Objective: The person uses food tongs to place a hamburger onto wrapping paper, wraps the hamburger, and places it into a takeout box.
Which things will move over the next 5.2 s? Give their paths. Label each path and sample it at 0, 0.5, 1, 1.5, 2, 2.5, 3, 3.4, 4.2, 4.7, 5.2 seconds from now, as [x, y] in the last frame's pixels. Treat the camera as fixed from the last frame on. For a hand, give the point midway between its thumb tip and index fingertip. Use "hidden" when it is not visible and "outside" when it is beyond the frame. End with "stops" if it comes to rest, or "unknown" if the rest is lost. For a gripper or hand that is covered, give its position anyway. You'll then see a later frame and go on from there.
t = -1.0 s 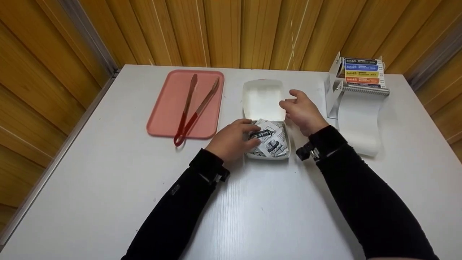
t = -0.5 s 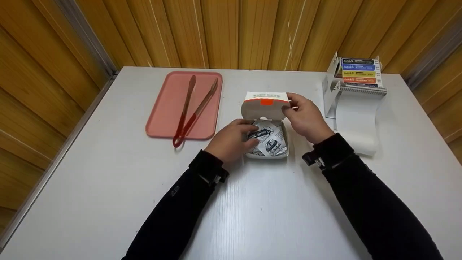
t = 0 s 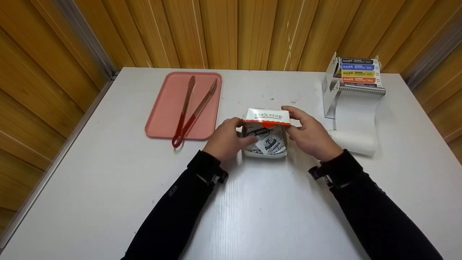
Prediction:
left hand: [255, 135] [250, 126] [249, 122] [250, 125] [246, 124] [257, 128] [261, 143] [259, 141] [258, 141] [257, 141] [255, 144]
right hand: [286, 118] [286, 121] [285, 124] [286, 127] [288, 128] [283, 135] [281, 142] [282, 141] [277, 140] [276, 139] [277, 142]

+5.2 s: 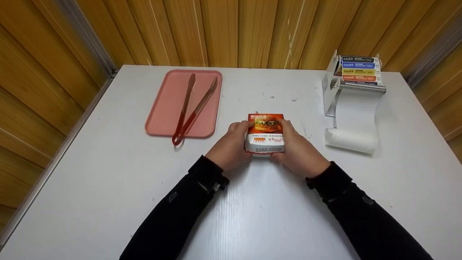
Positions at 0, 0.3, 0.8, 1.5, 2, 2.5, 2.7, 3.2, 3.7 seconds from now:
right hand: [277, 140] [278, 141] [277, 140] [277, 140] [280, 133] [286, 133] [285, 136] [286, 137] unknown

